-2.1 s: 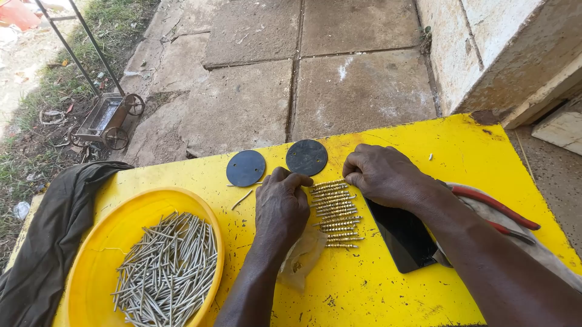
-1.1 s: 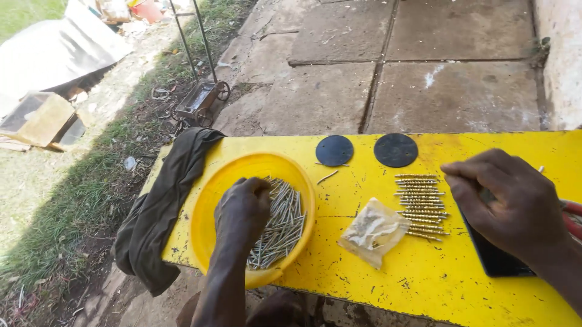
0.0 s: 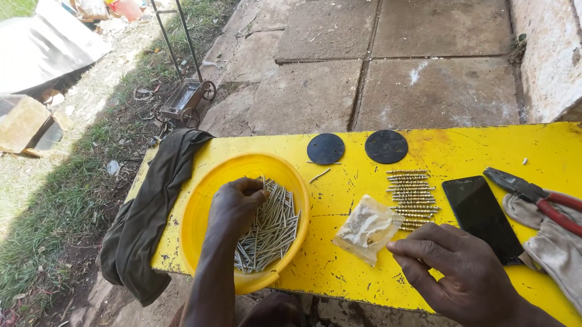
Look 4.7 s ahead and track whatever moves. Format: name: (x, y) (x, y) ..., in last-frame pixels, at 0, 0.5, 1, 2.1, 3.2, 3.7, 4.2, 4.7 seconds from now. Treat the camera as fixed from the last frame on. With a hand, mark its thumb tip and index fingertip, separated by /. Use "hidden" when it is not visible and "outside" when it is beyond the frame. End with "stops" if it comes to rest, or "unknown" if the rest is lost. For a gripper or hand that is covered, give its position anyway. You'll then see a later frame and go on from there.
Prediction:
left hand: (268, 193)/(266, 188) (258, 190)/(252, 189) (273, 199)/(274, 199) (261, 184)/(263, 185) (266, 200)/(271, 194) (270, 199)/(277, 187) (268, 193)/(268, 193) (266, 194)/(269, 186)
right hand: (401, 260)/(393, 246) (403, 253)/(396, 240) (401, 255)/(394, 242) (406, 248)/(400, 235) stops

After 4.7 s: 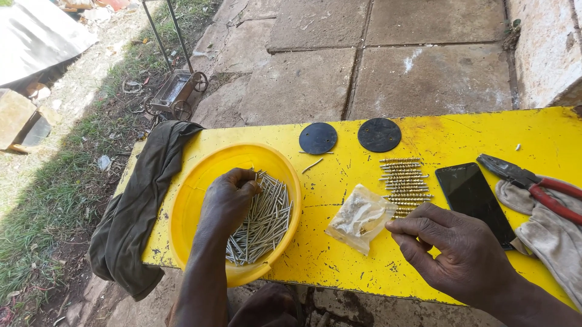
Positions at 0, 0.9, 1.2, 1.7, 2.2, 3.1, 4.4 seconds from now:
left hand: (256, 186)/(260, 178) (283, 209)/(278, 194) (252, 194)/(262, 176) (255, 191)/(261, 194) (261, 198)/(266, 207) (242, 200)/(256, 169) (240, 203)/(254, 189)

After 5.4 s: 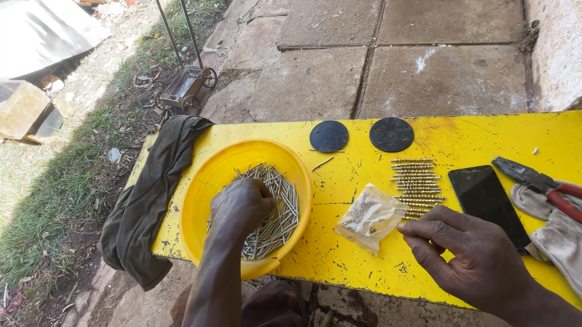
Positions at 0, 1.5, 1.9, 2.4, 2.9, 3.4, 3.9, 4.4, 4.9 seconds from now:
red-handled pliers: (554, 191) (554, 191) (554, 191) (554, 191) (554, 191) (554, 191) (554, 191) (570, 182) (581, 174)
thin silver metal rod: hidden hidden hidden hidden hidden hidden (343, 209) (435, 224) (414, 213)
left hand: (273, 202)/(274, 204) (256, 195)/(271, 198) (273, 191)/(271, 190) (273, 188)/(266, 201) (260, 201)/(267, 181) (268, 187)/(273, 167) (342, 217)/(348, 204) (433, 231)/(446, 216) (413, 221)/(421, 220)
right hand: (409, 241)/(404, 230) (410, 241)/(403, 228) (408, 242)/(402, 231) (413, 239)/(406, 226) (407, 241)/(402, 230) (416, 237)/(410, 228) (478, 184)/(474, 169) (551, 199)/(552, 178) outside/(581, 184)

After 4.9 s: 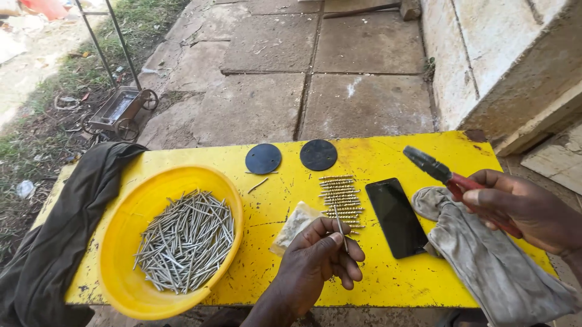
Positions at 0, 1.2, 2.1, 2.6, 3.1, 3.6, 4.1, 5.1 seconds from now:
red-handled pliers: (459, 185) (460, 203) stops
small clear plastic bag of beads: (296, 228) (296, 228) (309, 232) stops
thin silver metal rod: (340, 227) (328, 242) (324, 250) (319, 252) (321, 254) (320, 254) (320, 246) (321, 240)
left hand: (340, 234)/(346, 233) (315, 239)/(323, 237) (297, 244)/(303, 235) (294, 249)/(305, 246) (299, 253)/(306, 251) (300, 252)/(306, 253) (302, 242)/(303, 243) (304, 236)/(308, 234)
right hand: (469, 195)/(465, 192) (338, 255)/(333, 239) (340, 252)/(343, 252) (336, 255)/(339, 254) (335, 254)/(336, 256) (335, 254)/(334, 255) (338, 250)/(339, 251) (339, 247)/(342, 246)

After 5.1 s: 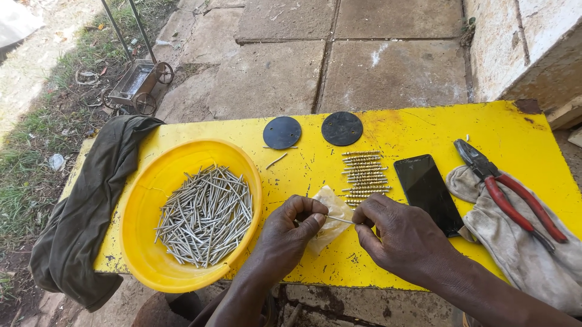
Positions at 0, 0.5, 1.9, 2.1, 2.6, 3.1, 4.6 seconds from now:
thin silver metal rod: (339, 220) (341, 223) (337, 234) (337, 233) (335, 232) (332, 229) (339, 232)
left hand: (321, 215)/(325, 213) (316, 230)/(326, 230) (315, 230)/(319, 227) (319, 228)/(319, 227) (318, 222)/(317, 228) (317, 221)/(321, 225) (327, 230)/(328, 229)
right hand: (358, 227)/(361, 225) (356, 232)/(355, 226) (354, 239)/(356, 241) (350, 239)/(352, 238) (351, 239)/(351, 236) (348, 239)/(343, 230) (356, 239)/(357, 238)

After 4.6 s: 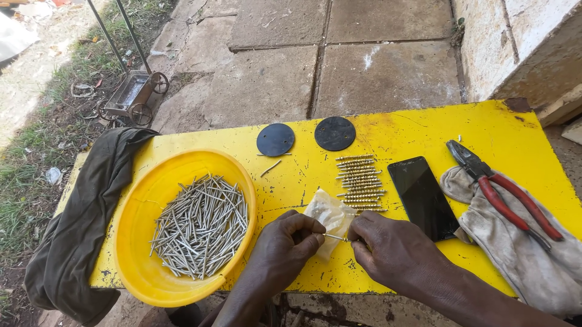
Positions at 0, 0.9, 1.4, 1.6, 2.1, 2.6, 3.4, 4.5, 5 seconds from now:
thin silver metal rod: (336, 237) (341, 234) (347, 232) (345, 233) (346, 233) (345, 233) (344, 232) (340, 227) (343, 223)
left hand: (323, 236)/(323, 235) (319, 224)/(319, 217) (324, 229)/(323, 220) (319, 224)/(321, 218) (326, 222)/(328, 218) (328, 230)/(330, 224) (330, 232)/(329, 226) (326, 222)/(325, 225) (328, 226)/(326, 221)
right hand: (353, 243)/(353, 243) (361, 243)/(363, 240) (366, 242)/(368, 241) (363, 243)/(365, 242) (363, 244)/(365, 241) (363, 242)/(362, 240) (361, 240)/(362, 240) (357, 238)/(358, 234) (358, 231)/(355, 223)

